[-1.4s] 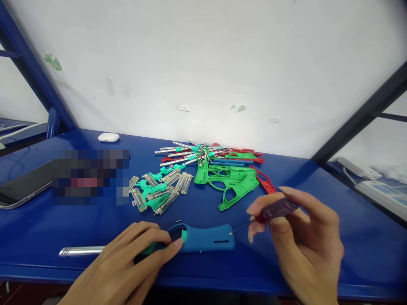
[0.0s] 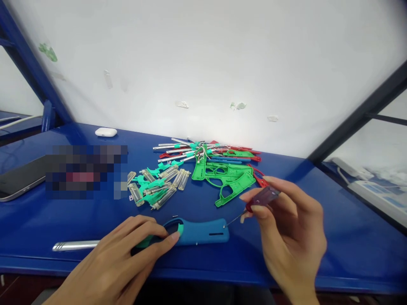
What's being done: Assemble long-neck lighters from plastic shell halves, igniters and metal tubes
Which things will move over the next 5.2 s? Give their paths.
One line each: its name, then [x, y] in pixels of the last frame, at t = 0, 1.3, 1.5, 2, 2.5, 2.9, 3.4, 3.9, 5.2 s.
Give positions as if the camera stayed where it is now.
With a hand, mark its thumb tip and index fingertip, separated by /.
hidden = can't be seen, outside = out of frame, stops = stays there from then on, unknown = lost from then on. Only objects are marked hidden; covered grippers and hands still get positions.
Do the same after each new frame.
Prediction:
small screwdriver with red and purple handle: [251, 207] [245, 213] [246, 210] [242, 206] [241, 207] [245, 204] [245, 205] [257, 207] [245, 206]
right hand: [251, 204]/[272, 182] [236, 219]/[251, 199] [251, 210]/[264, 198] [247, 203]/[247, 188] [249, 201]/[247, 194] [250, 196]/[252, 184] [254, 198]/[252, 184] [243, 200]/[256, 197] [255, 194]/[245, 181]

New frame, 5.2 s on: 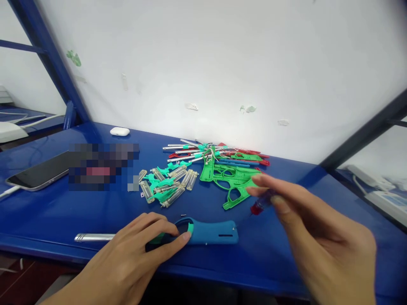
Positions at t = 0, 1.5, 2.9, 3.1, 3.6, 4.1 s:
small screwdriver with red and purple handle: [256, 208] [258, 214] [261, 219] [259, 216] [262, 220] [258, 217]
right hand: [266, 197]/[256, 183] [269, 209]/[270, 195] [274, 211]/[277, 212] [274, 205]/[276, 203] [263, 209]/[293, 212] [269, 207]/[284, 206]

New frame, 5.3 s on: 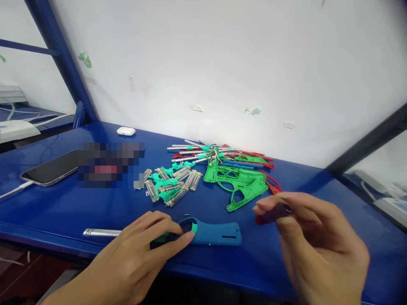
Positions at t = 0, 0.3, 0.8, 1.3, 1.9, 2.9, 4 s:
blue long-neck lighter: [200, 233] [200, 234] [200, 234] [200, 234] [199, 231] [192, 231] [240, 192]
small screwdriver with red and purple handle: [260, 219] [262, 217] [261, 225] [263, 224] [299, 221] [254, 215] [254, 215]
left hand: [165, 240]/[197, 238] [163, 240]/[198, 235] [162, 241]/[198, 236] [163, 240]/[200, 233] [162, 241]/[199, 233] [173, 247]/[207, 243] [176, 213]/[199, 213]
right hand: [270, 208]/[273, 197] [275, 208]/[268, 197] [274, 211]/[264, 211] [274, 219]/[261, 222] [307, 208]/[315, 211] [221, 252]/[201, 227] [249, 214]/[245, 188]

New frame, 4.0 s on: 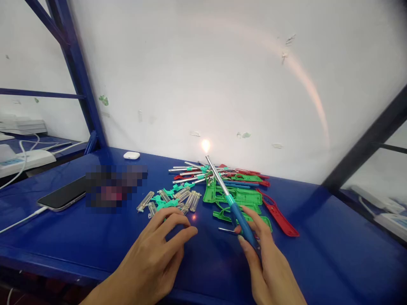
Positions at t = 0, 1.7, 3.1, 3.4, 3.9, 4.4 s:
blue long-neck lighter: [237, 212] hidden [328, 235] stops
green plastic shell half: [248, 219] [248, 219] [227, 259] stops
left hand: [178, 234]/[200, 234] [182, 238]/[200, 244] [174, 225]/[192, 220] [185, 233]/[196, 233] [186, 237]/[201, 236] [195, 265]/[206, 264]

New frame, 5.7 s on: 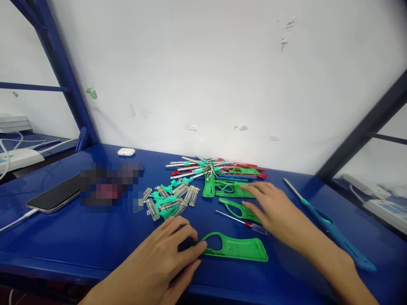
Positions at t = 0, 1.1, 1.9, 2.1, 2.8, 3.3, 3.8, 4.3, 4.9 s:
green plastic shell half: [231, 247] [231, 234] [226, 225] stops
green plastic shell half: [245, 210] [247, 209] [235, 261] stops
metal tube with teal collar and white wires: hidden hidden hidden hidden [219, 158] [219, 213] [199, 248] [185, 244] [180, 259]
green plastic shell half: [209, 185] [209, 185] [209, 185] [209, 185] [191, 186] stops
left hand: [193, 257]/[210, 255] [192, 259]/[215, 236] [184, 239]/[205, 224] [184, 238]/[203, 228] [183, 239]/[203, 229] [182, 236]/[192, 208] [175, 256]/[200, 235] [150, 265]/[203, 235] [142, 281]/[197, 254]
right hand: [245, 202]/[238, 190] [241, 211]/[246, 209] [235, 209]/[233, 209] [229, 172]/[226, 169] [230, 149]/[229, 149] [237, 208]/[233, 204] [220, 249]/[210, 241] [224, 254]/[220, 223] [230, 259]/[224, 255]

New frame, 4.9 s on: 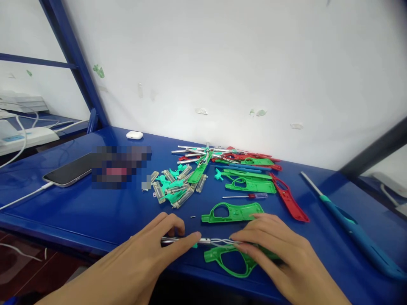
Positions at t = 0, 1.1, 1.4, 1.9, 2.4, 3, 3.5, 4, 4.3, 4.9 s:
green plastic shell half: [244, 256] [243, 253] [242, 253] [244, 253] [244, 251] [245, 242] [249, 252] stops
metal tube with teal collar and white wires: [184, 241] [189, 250] [188, 248] [189, 248] [188, 244] [186, 238] stops
left hand: [147, 256]/[202, 238] [184, 251]/[208, 245] [187, 252]/[207, 244] [194, 250]/[207, 249] [185, 245]/[207, 244] [173, 242]/[211, 236] [180, 241]/[212, 238] [198, 240]/[218, 241] [198, 238]/[220, 242] [198, 240]/[217, 239]
right hand: [237, 247]/[230, 242] [241, 247]/[236, 250] [240, 247]/[234, 250] [239, 249]/[234, 252] [240, 246]/[237, 252] [256, 246]/[253, 240] [260, 256]/[256, 263] [261, 253]/[256, 262] [260, 252]/[254, 260] [261, 256]/[258, 262]

